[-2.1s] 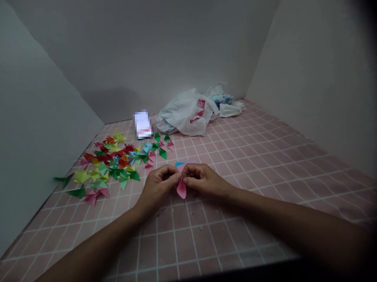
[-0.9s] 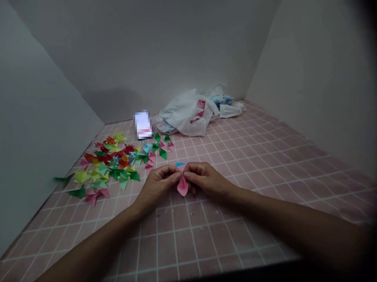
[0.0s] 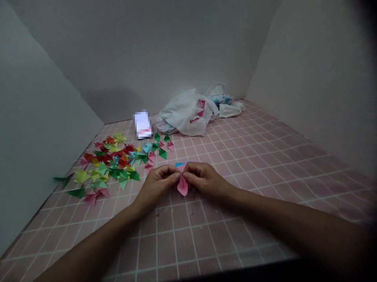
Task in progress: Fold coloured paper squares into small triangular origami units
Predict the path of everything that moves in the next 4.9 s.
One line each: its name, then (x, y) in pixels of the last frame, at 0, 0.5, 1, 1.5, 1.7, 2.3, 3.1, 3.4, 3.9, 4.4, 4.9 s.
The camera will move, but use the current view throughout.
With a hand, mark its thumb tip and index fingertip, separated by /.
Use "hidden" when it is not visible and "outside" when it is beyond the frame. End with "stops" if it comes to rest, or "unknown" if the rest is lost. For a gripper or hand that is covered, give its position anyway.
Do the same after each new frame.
folded pink origami paper: (183, 185) (182, 185) (183, 186) (181, 186) (182, 186) (182, 186) (180, 177) (182, 177) (181, 175) (182, 172) (184, 172)
left hand: (182, 175)/(182, 177) (181, 174)/(181, 177) (182, 175)/(182, 178) (180, 174)/(180, 176) (178, 174)/(178, 175) (178, 174)/(180, 178) (171, 170)/(173, 172) (172, 172)/(175, 173) (172, 171)/(174, 171) (172, 171)/(173, 171) (173, 173)/(180, 172)
right hand: (181, 174)/(186, 182) (181, 175)/(185, 181) (183, 177)/(186, 184) (182, 176)/(184, 183) (177, 178)/(184, 181) (179, 177)/(184, 179) (183, 178)/(190, 186) (190, 176)/(190, 177) (188, 175)/(183, 179) (182, 177)/(183, 172) (191, 172)/(184, 170)

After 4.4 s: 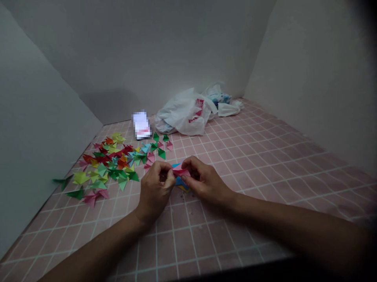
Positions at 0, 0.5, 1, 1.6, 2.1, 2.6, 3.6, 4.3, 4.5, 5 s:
folded pink origami paper: (181, 172) (183, 172) (180, 165) (181, 166) (181, 168) (181, 173) (181, 181) stops
left hand: (171, 171)/(171, 171) (171, 173)/(178, 172) (176, 170)/(173, 170) (183, 174)/(177, 171) (186, 177)/(180, 163) (187, 178)/(181, 169) (181, 171)/(179, 172) stops
right hand: (181, 177)/(182, 172) (190, 171)/(183, 170) (186, 164)/(188, 159) (182, 167)/(180, 166) (182, 167)/(182, 166) (180, 170)/(182, 168) (179, 174)/(180, 174) (180, 170)/(182, 176) stops

